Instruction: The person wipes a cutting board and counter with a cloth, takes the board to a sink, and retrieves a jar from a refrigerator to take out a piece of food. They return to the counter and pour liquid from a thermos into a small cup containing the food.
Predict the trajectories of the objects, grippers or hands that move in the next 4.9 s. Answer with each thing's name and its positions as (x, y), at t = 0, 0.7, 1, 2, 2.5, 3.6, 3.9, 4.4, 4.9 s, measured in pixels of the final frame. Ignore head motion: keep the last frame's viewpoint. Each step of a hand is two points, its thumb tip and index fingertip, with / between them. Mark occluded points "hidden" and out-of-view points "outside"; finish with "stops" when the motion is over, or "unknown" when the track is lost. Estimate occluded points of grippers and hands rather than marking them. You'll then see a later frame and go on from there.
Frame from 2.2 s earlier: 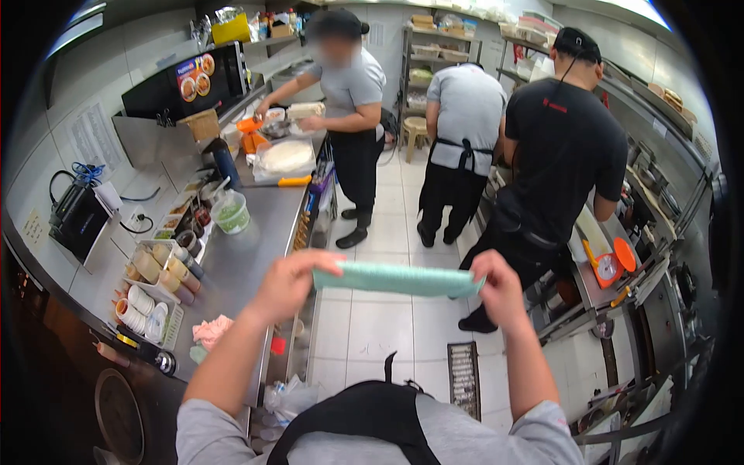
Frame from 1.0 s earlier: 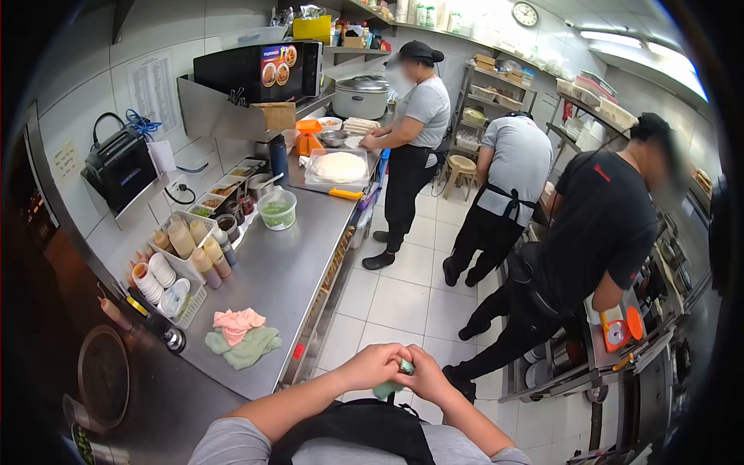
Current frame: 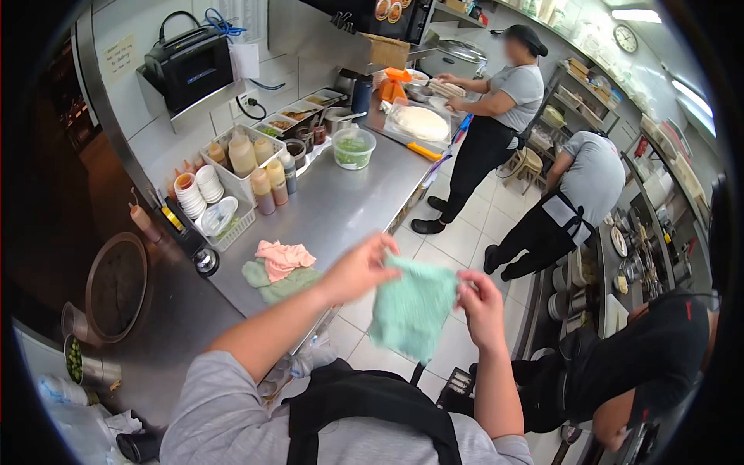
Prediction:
mint green cloth: (413, 306) (306, 198) stops
pink cloth: (284, 257) (315, 227) (419, 325) (444, 359) (456, 376) (507, 313) (513, 305) (472, 317) (443, 355)
left hand: (398, 271)/(396, 252) (311, 224)/(306, 215) (432, 317)/(434, 313) (475, 372)/(497, 347) (441, 361)/(442, 355) (508, 289)/(522, 284) (506, 286)/(523, 300) (480, 320)/(491, 310) (445, 350)/(439, 334)
right hand: (459, 284)/(457, 275) (456, 389)/(455, 388) (440, 351)/(441, 341) (474, 364)/(471, 357) (533, 392)/(528, 387) (608, 341)/(611, 338) (612, 341)/(616, 339) (524, 333)/(524, 326) (471, 337)/(469, 323)

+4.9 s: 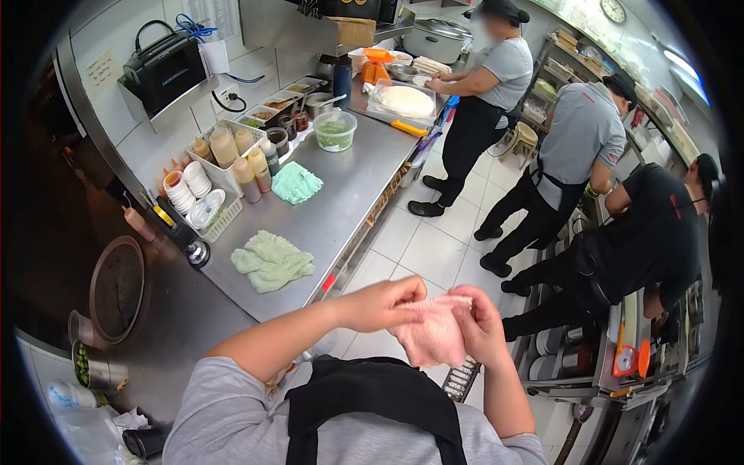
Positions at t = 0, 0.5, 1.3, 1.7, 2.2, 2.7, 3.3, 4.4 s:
pink cloth: (432, 330) (312, 179) stops
sage green cloth: (272, 260) (272, 260) (336, 232) (287, 253) (380, 265) (304, 291) (203, 309) (262, 222)
left hand: (422, 320)/(417, 304) (281, 203)/(277, 187) (356, 247)/(365, 234) (273, 266)/(281, 243) (372, 257)/(391, 255) (290, 292)/(307, 283) (214, 315)/(216, 297) (257, 253)/(256, 225)
right hand: (451, 306)/(448, 291) (452, 355)/(458, 350) (432, 386)/(434, 379) (457, 406)/(461, 403) (435, 413)/(437, 408) (470, 381)/(472, 380) (441, 366)/(441, 365) (449, 388)/(448, 388)

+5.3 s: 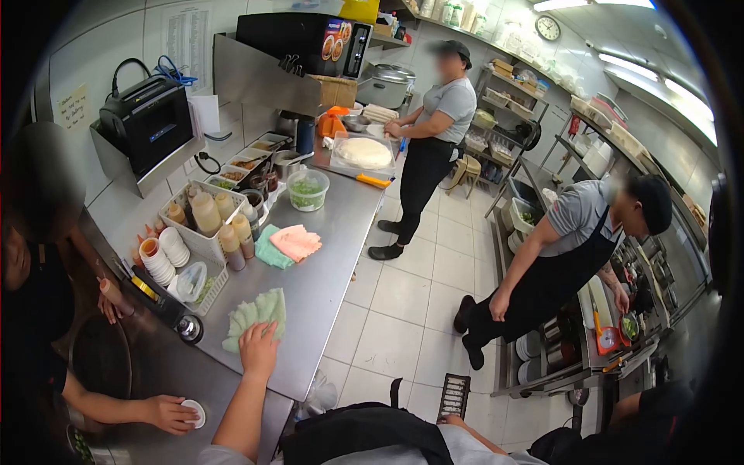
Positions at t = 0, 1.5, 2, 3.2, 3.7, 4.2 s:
sage green cloth: (257, 319) (281, 350) (281, 350) hidden hidden hidden
left hand: (280, 338)/(274, 325) (215, 410)/(185, 397) (208, 400)/(199, 402) unknown
right hand: (434, 422)/(436, 419) (409, 409)/(408, 402) (355, 352)/(353, 347) unknown

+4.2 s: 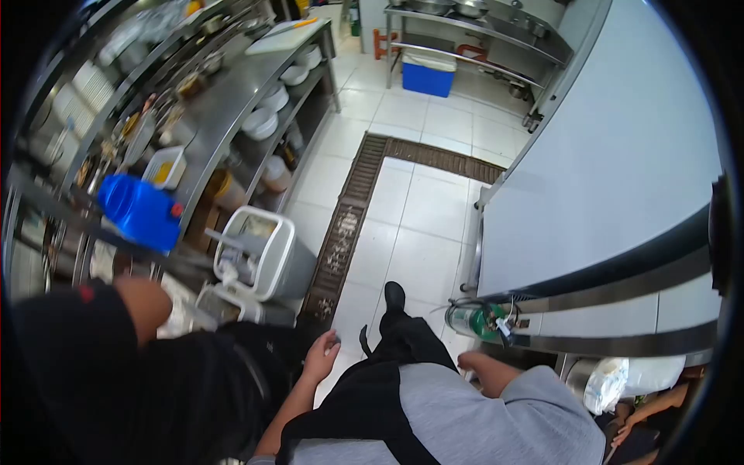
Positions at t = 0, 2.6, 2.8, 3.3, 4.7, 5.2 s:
glass refrigerator door: hidden (666, 113) (666, 113) (656, 115) (561, 7) (572, 35)
glass jar of food: hidden (679, 133) (679, 133) (679, 133) (679, 133) (672, 113)
red jar lid: hidden (687, 128) (687, 128) (687, 128) (686, 126) (677, 105)

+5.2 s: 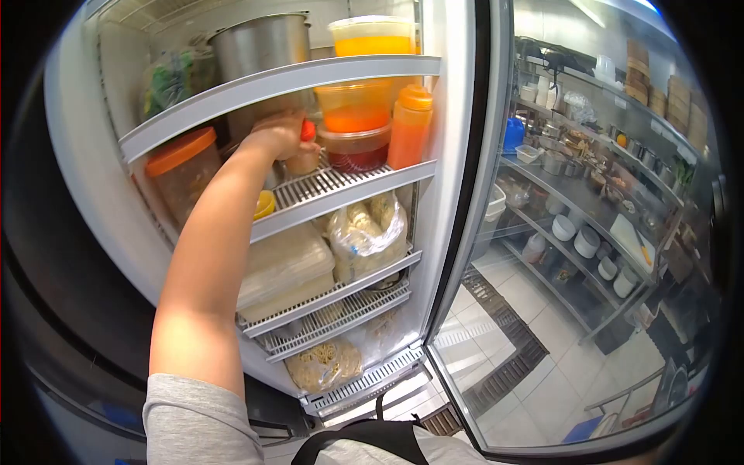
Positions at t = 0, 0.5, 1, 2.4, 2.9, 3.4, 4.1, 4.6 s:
glass jar of food: (302, 156) (314, 453) (282, 448) (297, 429) (287, 445) (293, 449) outside (330, 464)
red jar lid: (305, 130) (303, 445) (257, 454) (265, 435) (262, 425) (278, 435) (298, 453) (310, 453)
left hand: (315, 148)/(297, 116) outside/(298, 425) outside/(254, 449) (270, 460)/(253, 418) (243, 418)/(274, 422) (263, 427)/(286, 435) (283, 447)/(311, 455) (292, 449)/(321, 453)

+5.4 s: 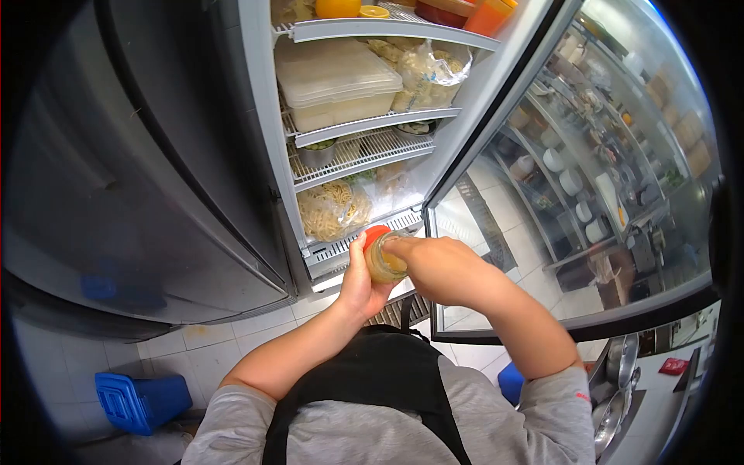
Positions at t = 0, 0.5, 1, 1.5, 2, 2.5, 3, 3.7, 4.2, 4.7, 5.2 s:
glass jar of food: (389, 258) (392, 267) (385, 254) (398, 245) (414, 252) (430, 255) (438, 240) (449, 230) (473, 239) (511, 75) (398, 4)
red jar lid: (375, 237) (381, 244) (369, 235) (377, 228) (389, 237) (442, 239) (466, 227) (477, 221) (490, 228) (516, 52) hidden
small pale piece of food: hidden hidden (393, 250) (427, 211) (434, 228) hidden hidden (462, 209) (482, 211) (487, 185) (473, 264)
left hand: (360, 231)/(391, 230) (363, 238)/(395, 240) (354, 228)/(387, 227) (363, 225)/(394, 217) (390, 240)/(384, 218) (453, 261)/(465, 227) (472, 253)/(482, 211) (471, 247)/(497, 213) (489, 242)/(493, 209) (518, 71)/(511, 51) outside
right hand: (411, 261)/(400, 249) (417, 272)/(404, 276) (393, 259)/(391, 250) (427, 212)/(424, 206) (436, 226)/(430, 223) (450, 225)/(444, 220) (457, 218)/(450, 212) (466, 210)/(461, 205) (481, 211)/(475, 204) (495, 184)/(488, 179) (484, 272)/(474, 261)

